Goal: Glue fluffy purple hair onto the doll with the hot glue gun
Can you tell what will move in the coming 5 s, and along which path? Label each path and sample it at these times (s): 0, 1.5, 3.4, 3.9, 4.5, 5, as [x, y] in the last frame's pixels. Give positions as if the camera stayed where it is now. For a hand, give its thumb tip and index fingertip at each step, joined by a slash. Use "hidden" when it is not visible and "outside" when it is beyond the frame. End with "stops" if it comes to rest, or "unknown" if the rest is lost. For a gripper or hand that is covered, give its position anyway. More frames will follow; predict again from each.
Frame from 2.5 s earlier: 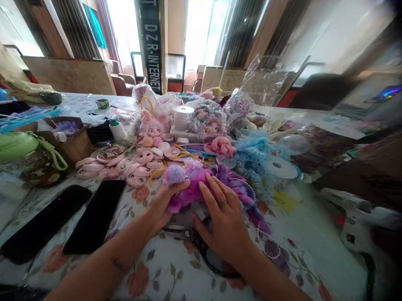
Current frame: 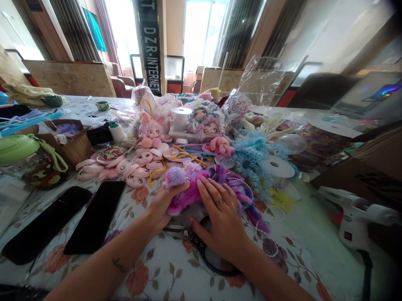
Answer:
doll with fluffy purple hair: [187, 186] [188, 188] [193, 184] [196, 193] [197, 194] [201, 197]
right hand: [196, 211]/[195, 181] [193, 212]/[187, 191] [193, 238]/[181, 230] [209, 220]/[205, 199] [208, 221]/[210, 205] [219, 217]/[212, 213]

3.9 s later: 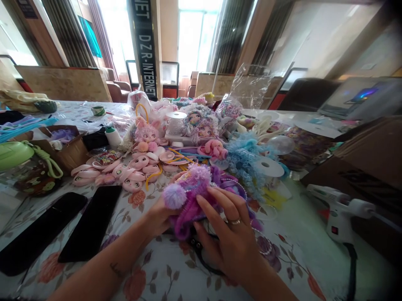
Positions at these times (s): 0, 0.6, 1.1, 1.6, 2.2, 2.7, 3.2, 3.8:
doll with fluffy purple hair: [191, 194] [192, 195] [196, 198] [197, 200] [199, 203] [198, 202] [199, 201] [199, 206]
left hand: [194, 210]/[191, 181] [193, 214]/[189, 182] [193, 220]/[194, 190] [195, 225]/[198, 192] [194, 228]/[196, 203] [195, 227]/[197, 204] [195, 223]/[201, 199] [198, 228]/[205, 202]
right hand: [204, 220]/[199, 200] [203, 221]/[205, 205] [213, 216]/[207, 213] [218, 220]/[209, 221] [227, 223]/[217, 230] [224, 216]/[207, 216] [239, 217]/[219, 212] [216, 213]/[200, 202]

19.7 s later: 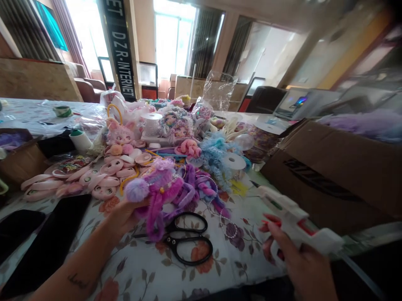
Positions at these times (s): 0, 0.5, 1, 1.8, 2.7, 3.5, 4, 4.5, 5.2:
doll with fluffy purple hair: hidden [159, 186] [160, 182] [159, 182] [162, 187] [163, 192] [162, 192] [164, 194] [168, 186]
white hot glue gun: [294, 224] [283, 188] [279, 189] stops
right hand: [270, 219]/[265, 225] [271, 188]/[276, 199] [222, 220]/[224, 221] [179, 205]/[173, 198] [181, 187]/[185, 191] [177, 190]/[189, 195] [172, 192]/[188, 193] unknown

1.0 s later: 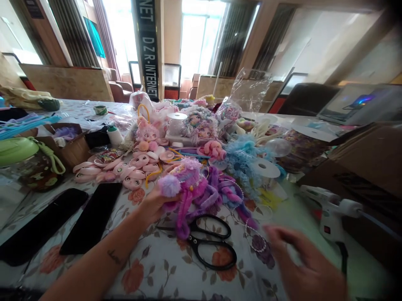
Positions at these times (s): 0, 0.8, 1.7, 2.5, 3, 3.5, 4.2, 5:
doll with fluffy purple hair: [185, 181] [185, 181] [187, 186] [188, 192] [187, 192] [188, 194] [192, 187] [190, 189]
left hand: [183, 200]/[179, 178] [188, 200]/[182, 166] [186, 206]/[183, 171] [183, 209]/[186, 179] [182, 202]/[184, 186] [183, 205]/[186, 179] [194, 195]/[185, 166] [192, 191]/[187, 171]
right hand: [252, 232]/[252, 234] [206, 207]/[199, 199] [208, 189]/[211, 195] [205, 192]/[216, 199] [200, 193]/[214, 197] unknown

